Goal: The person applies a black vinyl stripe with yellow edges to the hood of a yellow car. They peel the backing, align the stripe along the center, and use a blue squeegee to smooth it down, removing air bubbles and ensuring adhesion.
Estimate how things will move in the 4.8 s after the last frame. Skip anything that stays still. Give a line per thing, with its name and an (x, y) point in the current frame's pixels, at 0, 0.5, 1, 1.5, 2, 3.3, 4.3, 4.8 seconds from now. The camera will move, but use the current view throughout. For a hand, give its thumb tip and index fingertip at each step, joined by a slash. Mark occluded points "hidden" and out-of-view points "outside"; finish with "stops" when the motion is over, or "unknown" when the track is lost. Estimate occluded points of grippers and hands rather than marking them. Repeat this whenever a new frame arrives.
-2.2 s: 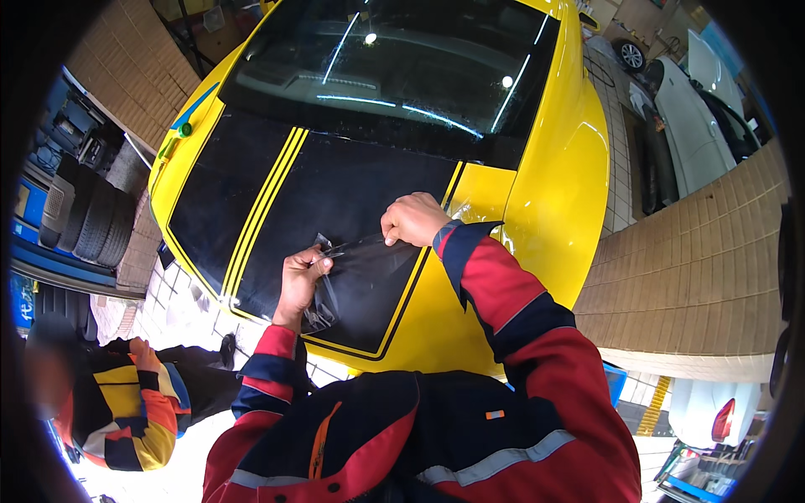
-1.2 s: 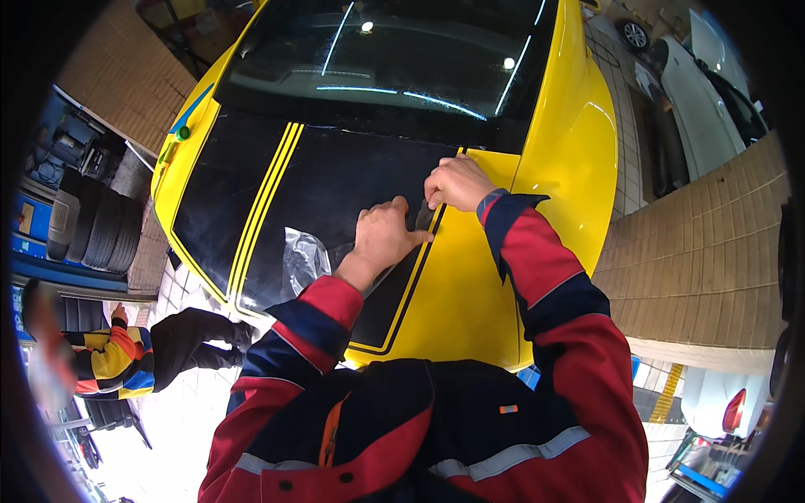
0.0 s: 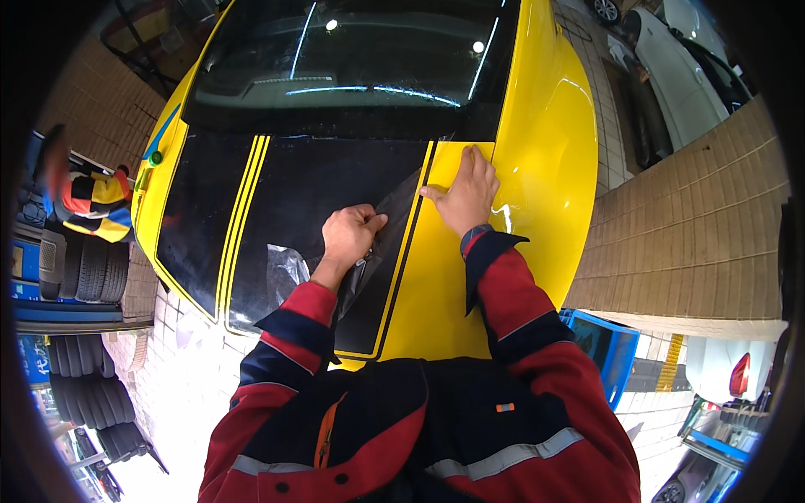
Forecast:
clear plastic transfer film: (377, 245) (389, 237) (389, 232) (390, 230) (396, 223) stops
left hand: (383, 218)/(375, 229) (432, 195)/(409, 196) (413, 180)/(402, 194) (412, 181)/(396, 182) (422, 157)/(410, 168) (416, 145)/(408, 152) (410, 141)/(401, 147) (406, 142)/(399, 149)
right hand: (425, 187)/(467, 149) (428, 183)/(467, 144) (429, 176)/(465, 140) (433, 165)/(450, 142) (441, 149)/(450, 144) (436, 151)/(448, 144) (429, 153)/(448, 142) (432, 144)/(448, 140)

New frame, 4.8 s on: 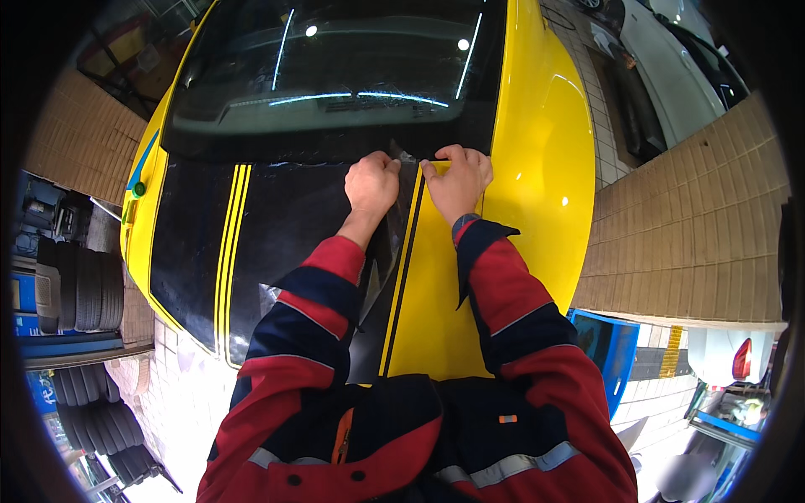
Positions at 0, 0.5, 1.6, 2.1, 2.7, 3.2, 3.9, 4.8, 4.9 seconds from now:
clear plastic transfer film: (390, 243) (389, 243) (354, 296) (361, 264) (362, 268) (359, 272) (347, 273) stops
left hand: (397, 161)/(389, 168) (392, 161)/(389, 171) (384, 244)/(376, 252) (413, 201)/(384, 185) (408, 190)/(398, 187) (404, 187)/(388, 192) (387, 194)/(371, 204) (368, 202)/(350, 214) (367, 203)/(349, 214)
right hand: (424, 162)/(441, 156) (430, 158)/(437, 155) (371, 268)/(389, 250) (373, 263)/(375, 259) (334, 292)/(390, 291) (347, 298)/(379, 307) (308, 306)/(346, 313) (319, 318)/(323, 320) (319, 318)/(323, 321)

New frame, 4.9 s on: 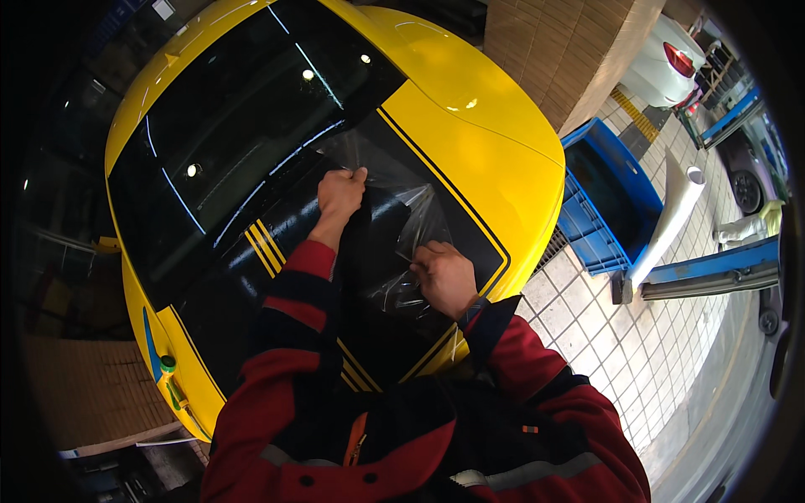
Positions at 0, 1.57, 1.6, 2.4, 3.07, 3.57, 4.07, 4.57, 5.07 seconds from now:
clear plastic transfer film: (402, 224) (385, 209) (385, 210) (384, 205) (378, 201) (372, 199) (389, 212) (382, 205) (363, 177)
left hand: (364, 169)/(359, 191) (337, 167)/(333, 182) (336, 166)/(332, 183) (328, 165)/(325, 181) (331, 173)/(323, 178) (320, 186)/(317, 162) (341, 178)/(334, 180) (332, 159)/(327, 168) (333, 168)/(332, 189)
right hand: (415, 267)/(419, 264) (392, 267)/(396, 257) (392, 266)/(396, 256) (390, 269)/(392, 249) (390, 272)/(392, 252) (392, 273)/(393, 253) (402, 277)/(403, 260) (397, 244)/(408, 215) (365, 211)/(369, 192)

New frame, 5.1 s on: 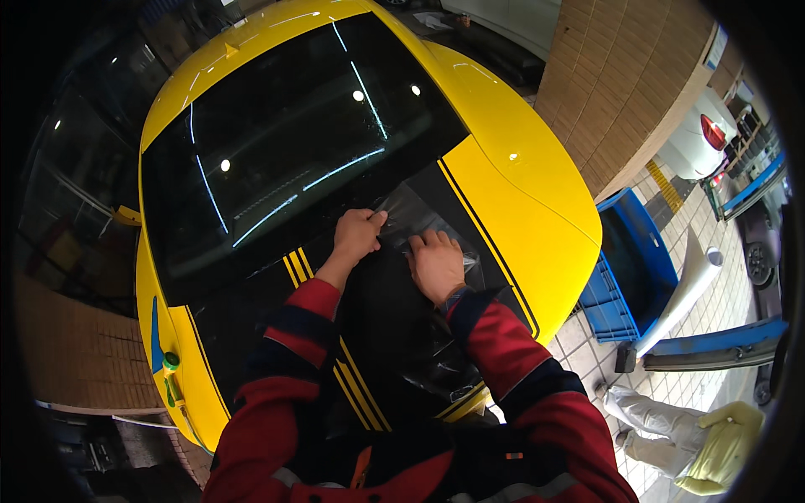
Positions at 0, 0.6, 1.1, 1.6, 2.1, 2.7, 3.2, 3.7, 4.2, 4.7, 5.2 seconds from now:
clear plastic transfer film: (413, 226) (420, 233) (431, 249) (427, 250) (419, 253) (413, 257) (408, 263) (408, 268) (405, 272) stops
left hand: (384, 211)/(378, 232) (383, 224)/(379, 245) (380, 233)/(376, 254) (373, 238)/(370, 258) (364, 242)/(360, 262) (355, 248)/(351, 267) (350, 254)/(346, 274) (344, 262)/(339, 282) (343, 271)/(338, 292) (341, 281)/(337, 302) (346, 293)/(345, 316)
right hand: (408, 261)/(416, 243) (421, 269)/(423, 250) (465, 267)/(467, 261) (457, 278)/(456, 271) (446, 289)/(446, 280) (439, 297)/(438, 289) (437, 305)/(435, 296) (434, 311)/(431, 301) (431, 314)/(427, 304) (428, 319)/(425, 310) (428, 321)/(424, 313)

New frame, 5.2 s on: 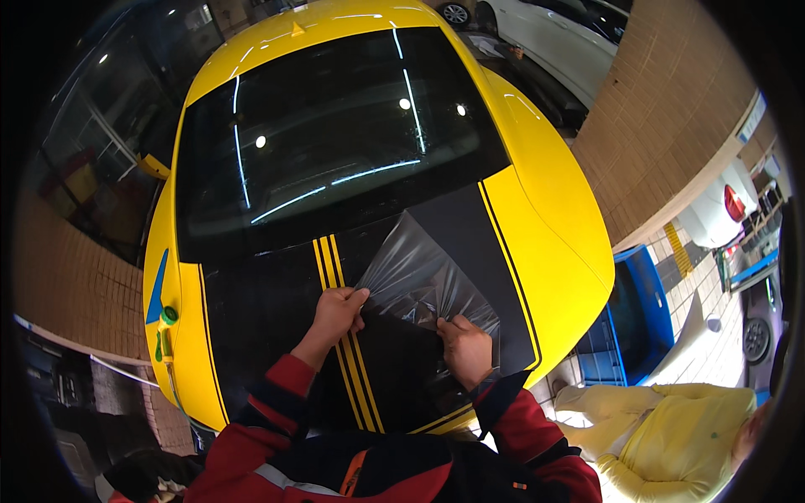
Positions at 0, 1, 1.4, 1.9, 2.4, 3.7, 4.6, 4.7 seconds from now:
clear plastic transfer film: (425, 283) (429, 285) (431, 292) (433, 305) (428, 301) (421, 302) (416, 307) (416, 308)
left hand: (366, 289)/(360, 311) (385, 301)/(384, 322) (388, 307)/(387, 328) (365, 292)/(367, 311) (456, 337)/(442, 351) (419, 341)/(418, 361) (394, 352)/(397, 372) (393, 352)/(397, 372)
right hand: (440, 332)/(438, 323) (449, 333)/(444, 316) (451, 337)/(451, 313) (461, 349)/(500, 339) (464, 351)/(468, 347) (416, 366)/(423, 370) (389, 377)/(398, 382) (388, 377)/(397, 383)

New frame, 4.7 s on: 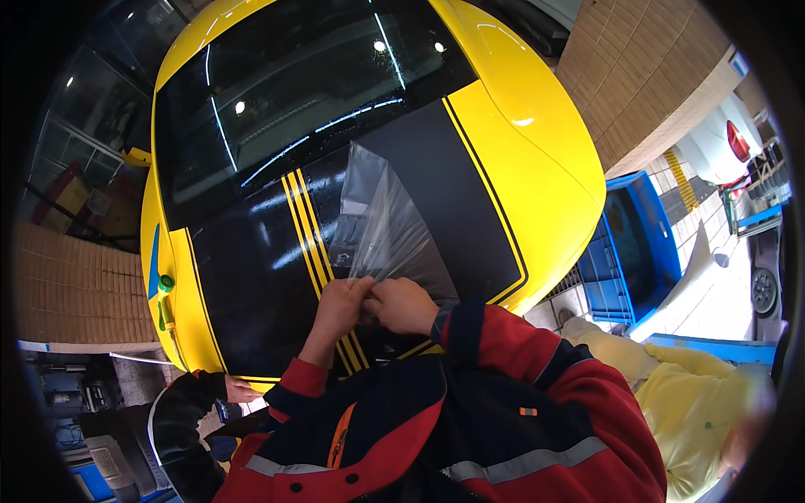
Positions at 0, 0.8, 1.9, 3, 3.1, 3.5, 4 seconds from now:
clear plastic transfer film: (387, 229) (381, 232) (386, 266) (370, 249) (367, 251) (354, 259) (350, 264)
left hand: (368, 277)/(375, 298) (341, 270)/(348, 293) (373, 319)/(374, 339) (286, 292)/(301, 298) (291, 307)/(303, 308) (415, 352)/(389, 347) (413, 361)/(389, 359)
right hand: (364, 303)/(376, 309) (347, 305)/(360, 315) (437, 337)/(451, 342) (365, 325)/(375, 343) (363, 323)/(374, 342) (357, 307)/(373, 322) (348, 278)/(362, 290)

